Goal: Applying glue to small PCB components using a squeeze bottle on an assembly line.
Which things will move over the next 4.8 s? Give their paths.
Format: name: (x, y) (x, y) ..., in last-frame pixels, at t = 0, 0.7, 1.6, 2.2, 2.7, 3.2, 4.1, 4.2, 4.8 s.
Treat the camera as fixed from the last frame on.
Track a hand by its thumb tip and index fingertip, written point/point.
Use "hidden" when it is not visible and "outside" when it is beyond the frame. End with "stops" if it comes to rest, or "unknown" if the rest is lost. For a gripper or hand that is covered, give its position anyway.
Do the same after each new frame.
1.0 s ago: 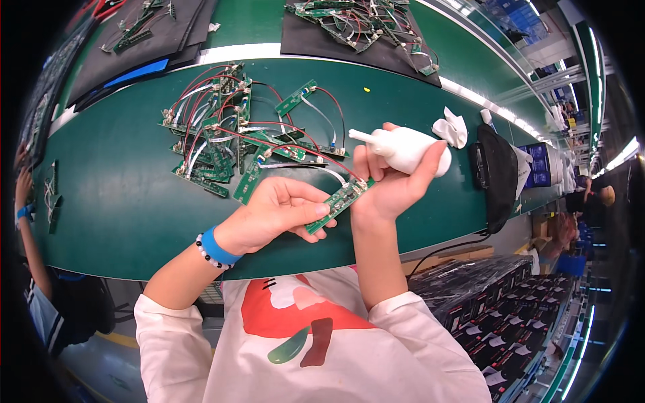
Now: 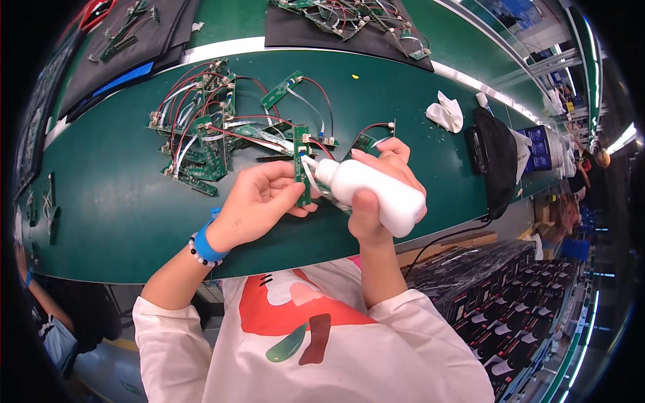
white glue squeeze bottle: (375, 193) (356, 192) (455, 136) (460, 145) hidden hidden (478, 157) (479, 178) (486, 214)
wired pair of green circuit boards: (302, 166) (302, 166) hidden (113, 22) (113, 22) (113, 22) hidden hidden hidden
wired pair of green circuit boards: (365, 144) (365, 144) (365, 144) (365, 144) (365, 144) (365, 144) (365, 144) (365, 144) (359, 124)
right hand: (342, 190)/(360, 158) (330, 185)/(348, 155) (476, 128)/(449, 106) (503, 158)/(468, 133) unknown

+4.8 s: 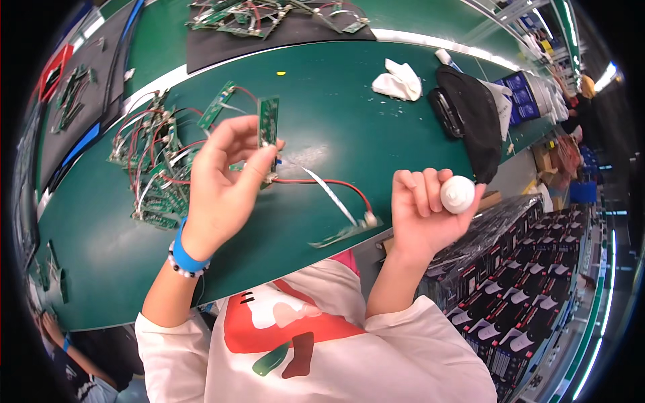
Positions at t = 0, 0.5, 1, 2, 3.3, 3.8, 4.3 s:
white glue squeeze bottle: (458, 193) (456, 182) (373, 229) (409, 205) (433, 216) (370, 243) (334, 242)
wired pair of green circuit boards: (268, 131) (244, 165) (272, 211) (248, 226) (261, 208) (285, 222) (282, 227)
left hand: (271, 151)/(268, 127) (241, 180)/(260, 171) (248, 195)/(259, 193) (216, 192)/(224, 193) (255, 222)/(255, 203) (263, 221)/(279, 219) (268, 225)/(281, 224)
right hand: (486, 186)/(455, 180) (504, 186)/(447, 157) (427, 224)/(350, 204) (438, 206)/(392, 189) (475, 213)/(427, 194) (375, 253)/(352, 206) (307, 234)/(319, 212)

